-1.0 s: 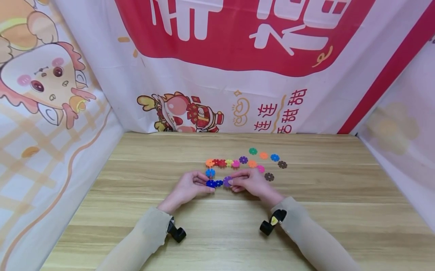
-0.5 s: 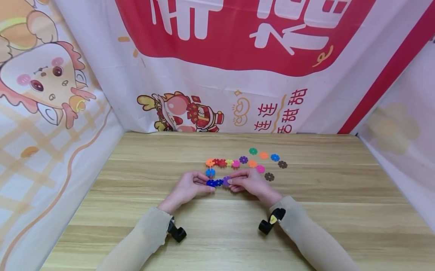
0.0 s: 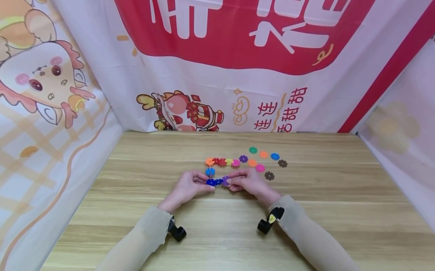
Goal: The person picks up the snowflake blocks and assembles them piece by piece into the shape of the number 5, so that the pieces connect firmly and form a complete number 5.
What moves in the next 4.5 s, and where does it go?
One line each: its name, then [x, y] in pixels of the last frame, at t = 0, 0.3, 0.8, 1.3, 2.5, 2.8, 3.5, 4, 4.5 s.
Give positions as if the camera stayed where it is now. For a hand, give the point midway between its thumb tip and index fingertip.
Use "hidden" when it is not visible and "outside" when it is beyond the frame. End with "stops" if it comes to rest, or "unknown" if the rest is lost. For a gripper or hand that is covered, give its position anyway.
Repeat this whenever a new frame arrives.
multicolored snowflake block chain: [211, 172] [210, 171] [210, 172] [210, 172] [209, 171] [211, 175] [218, 191] [223, 188] [224, 186]
purple snowflake block: [226, 181] [225, 181] [224, 181] [223, 181] [224, 178] [227, 174] [230, 173] [230, 167] [231, 165]
left hand: [209, 184] [208, 182] [206, 177] [210, 182] [211, 182] [214, 188] [222, 173] [225, 168] [225, 165]
right hand: [225, 179] [224, 178] [223, 178] [221, 178] [222, 176] [226, 171] [228, 167] [243, 156] [261, 159]

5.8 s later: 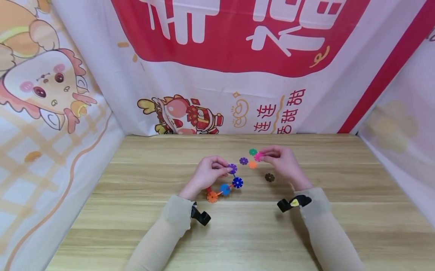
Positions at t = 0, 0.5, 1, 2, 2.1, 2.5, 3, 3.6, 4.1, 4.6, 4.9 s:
pink snowflake block: [258, 157] [248, 161] [242, 163] [240, 166] stops
right hand: [256, 155] [246, 160] [240, 162] [236, 160] [236, 160] [235, 160] [233, 160] [232, 160] [253, 159] [267, 170] [266, 176]

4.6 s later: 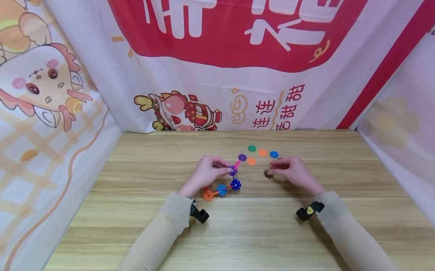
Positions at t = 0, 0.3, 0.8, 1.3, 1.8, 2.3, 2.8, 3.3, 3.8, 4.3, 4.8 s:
multicolored snowflake block chain: [222, 190] [222, 191] [222, 191] [221, 191] [221, 191] [222, 191] [221, 191] [221, 191] [223, 192] [234, 198] [233, 199]
brown snowflake block: [268, 174] [268, 173] [268, 173] [266, 172] [259, 162] [251, 159] [243, 158] [242, 159] [241, 159] [238, 160] [235, 161]
right hand: [266, 167] [265, 172] [264, 173] [264, 170] [257, 160] [250, 156] [242, 155] [240, 156] [239, 157] [237, 156] [235, 157]

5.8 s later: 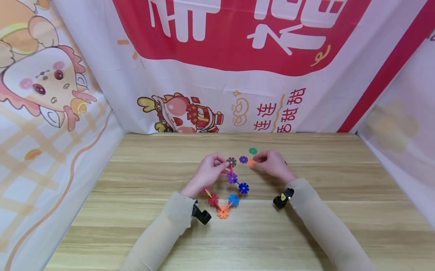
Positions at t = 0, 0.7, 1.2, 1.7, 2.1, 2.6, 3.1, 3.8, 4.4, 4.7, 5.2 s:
orange snowflake block: [251, 163] [252, 164] [248, 160] [243, 159] [240, 158] stops
right hand: [248, 162] [249, 162] [245, 159] [240, 157] [238, 157] [236, 158] [236, 161] [236, 162] [234, 163] [235, 162] [231, 164]

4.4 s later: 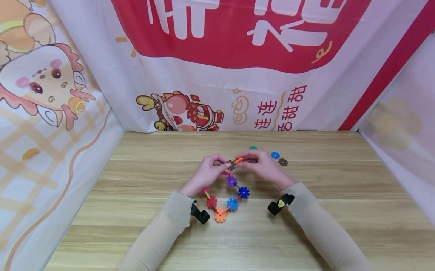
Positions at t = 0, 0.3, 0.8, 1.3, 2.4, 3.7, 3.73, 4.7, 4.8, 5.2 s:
left hand: [226, 164] [226, 164] [227, 164] [231, 170] [232, 172] [228, 162] stops

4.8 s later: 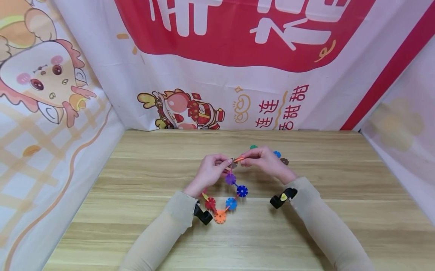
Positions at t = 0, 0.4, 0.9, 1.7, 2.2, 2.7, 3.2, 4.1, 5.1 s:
purple snowflake block: hidden hidden [244, 157] [245, 155] [247, 148] [246, 151] [244, 152] [242, 153] [241, 155]
right hand: [237, 160] [238, 158] [243, 153] [241, 154] [245, 146] [246, 147] [243, 149] [242, 151] [240, 153]

